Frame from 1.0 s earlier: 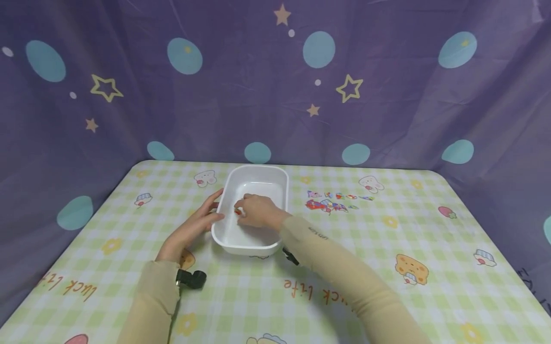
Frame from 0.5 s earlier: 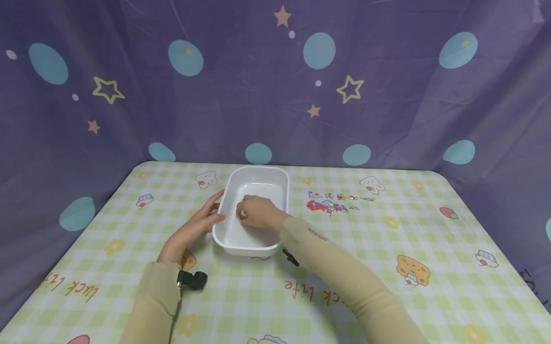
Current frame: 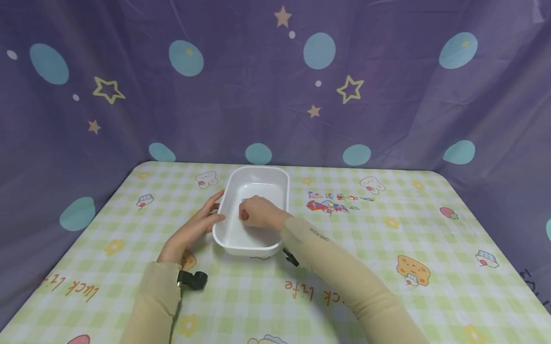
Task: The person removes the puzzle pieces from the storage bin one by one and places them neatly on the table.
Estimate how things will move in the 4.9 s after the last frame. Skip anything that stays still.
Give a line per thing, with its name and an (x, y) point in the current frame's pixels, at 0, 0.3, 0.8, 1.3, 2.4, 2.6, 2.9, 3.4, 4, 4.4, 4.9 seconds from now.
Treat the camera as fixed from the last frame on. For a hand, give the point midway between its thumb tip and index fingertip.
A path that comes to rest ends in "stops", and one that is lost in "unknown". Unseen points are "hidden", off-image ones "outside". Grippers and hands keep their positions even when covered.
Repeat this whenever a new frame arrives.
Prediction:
small red-orange puzzle piece: (244, 215) (247, 216) (265, 203) (296, 190) (358, 198) (364, 201) (367, 204) (365, 202) (365, 205) stops
right hand: (238, 221) (240, 219) (255, 207) (283, 192) (346, 200) (352, 202) (356, 206) (352, 202) (306, 190) (277, 189) (247, 200)

